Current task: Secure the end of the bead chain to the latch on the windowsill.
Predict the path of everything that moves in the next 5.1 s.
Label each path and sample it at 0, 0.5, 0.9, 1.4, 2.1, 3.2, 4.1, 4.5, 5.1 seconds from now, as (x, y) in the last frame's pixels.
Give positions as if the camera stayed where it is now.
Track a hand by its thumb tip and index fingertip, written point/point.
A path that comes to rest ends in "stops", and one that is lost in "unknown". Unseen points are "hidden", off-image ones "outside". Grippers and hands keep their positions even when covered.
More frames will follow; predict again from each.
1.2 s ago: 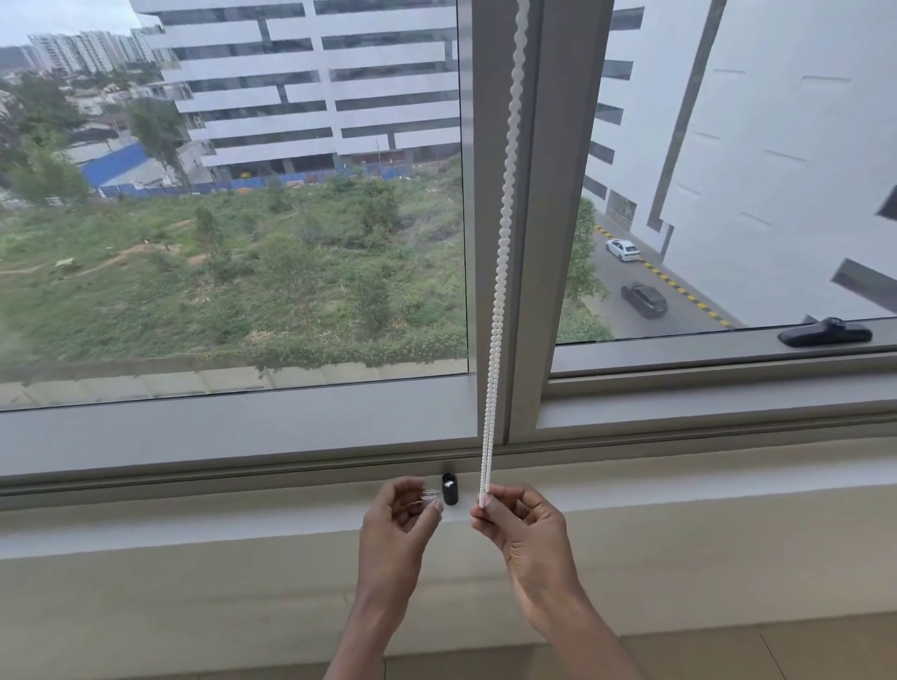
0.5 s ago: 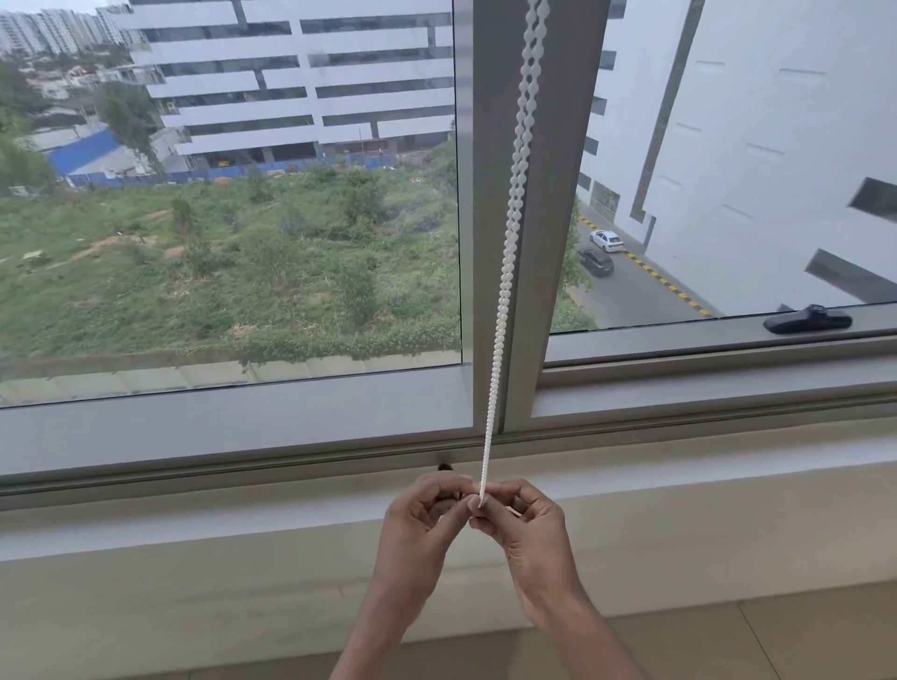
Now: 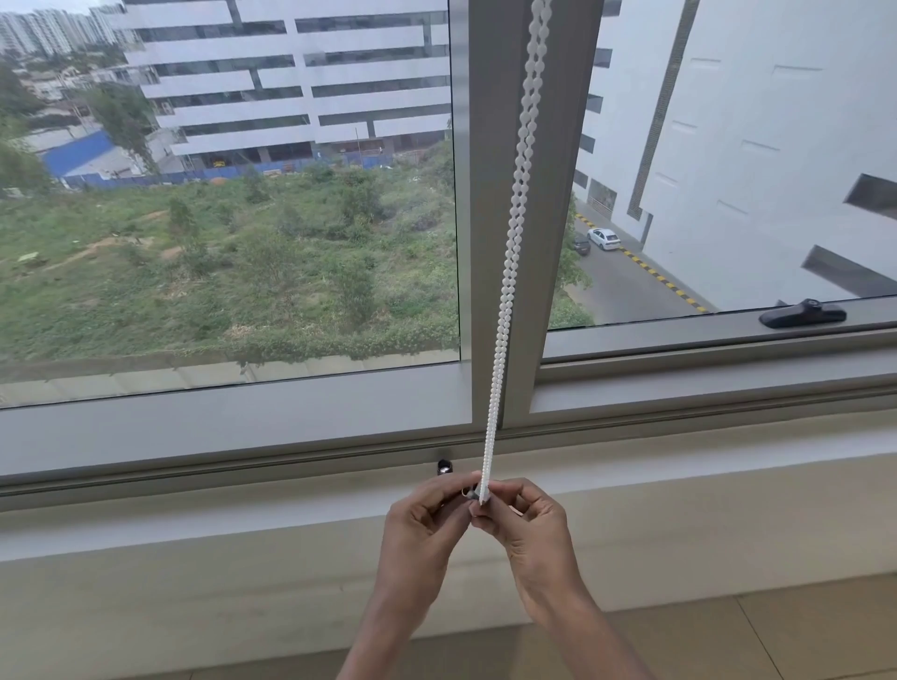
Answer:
white bead chain: (510, 266) (508, 260) (499, 260) (515, 262) (492, 256) (555, 221) (537, 251) stops
small silver chain clip: (472, 494) (477, 495) (482, 496) (483, 502) (479, 498) (485, 447) (471, 489) (471, 494) (471, 497)
black cylindrical chain weight: (444, 468) (444, 468) (444, 468) (444, 468) (444, 468) (445, 472) (436, 508) stops
left hand: (478, 505)/(481, 482) (492, 511)/(489, 488) (489, 509)/(490, 490) (489, 513)/(486, 499) (481, 516)/(464, 486) (454, 481)/(455, 475) (450, 511)/(450, 489) (455, 517)/(452, 494) (456, 510)/(458, 496)
right hand: (476, 496)/(478, 496) (472, 498)/(476, 496) (483, 506)/(478, 492) (485, 517)/(487, 503) (468, 506)/(470, 490) (486, 441)/(483, 441) (474, 479)/(471, 480) (477, 482)/(471, 483) (476, 486)/(474, 487)

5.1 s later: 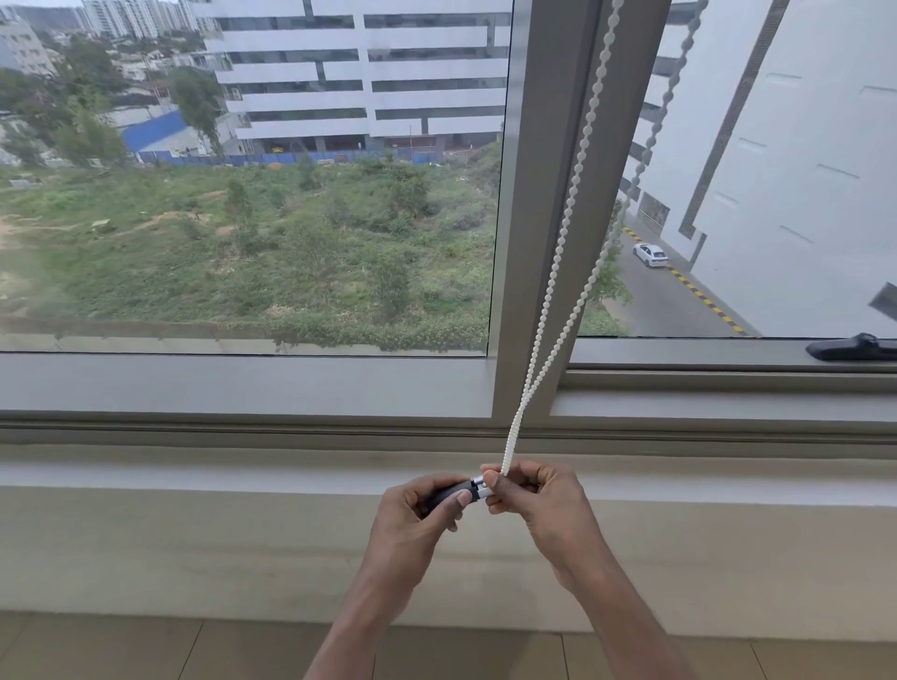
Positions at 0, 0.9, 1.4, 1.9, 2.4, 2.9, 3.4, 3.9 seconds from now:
white bead chain: (580, 255) (539, 301) (599, 308) (624, 305) (593, 301) (525, 288) (509, 274) (536, 230)
small silver chain clip: (482, 487) (473, 495) (472, 493) (469, 502) (469, 512) (470, 512) (467, 489) (487, 445)
black cylindrical chain weight: (448, 495) (437, 499) (433, 501) (431, 510) (432, 516) (436, 518) (459, 503) (481, 462)
left hand: (466, 497)/(469, 484) (452, 501)/(455, 487) (451, 505)/(451, 488) (450, 517)/(456, 495) (454, 523)/(455, 505) (455, 529)/(454, 506) (470, 510)/(470, 506) (491, 469)/(490, 464)
right hand: (487, 476)/(485, 477) (476, 488)/(475, 483) (480, 486)/(477, 484) (477, 492)/(474, 490) (475, 502)/(470, 500) (468, 497)/(472, 506) (464, 497)/(463, 481) (480, 459)/(480, 445)

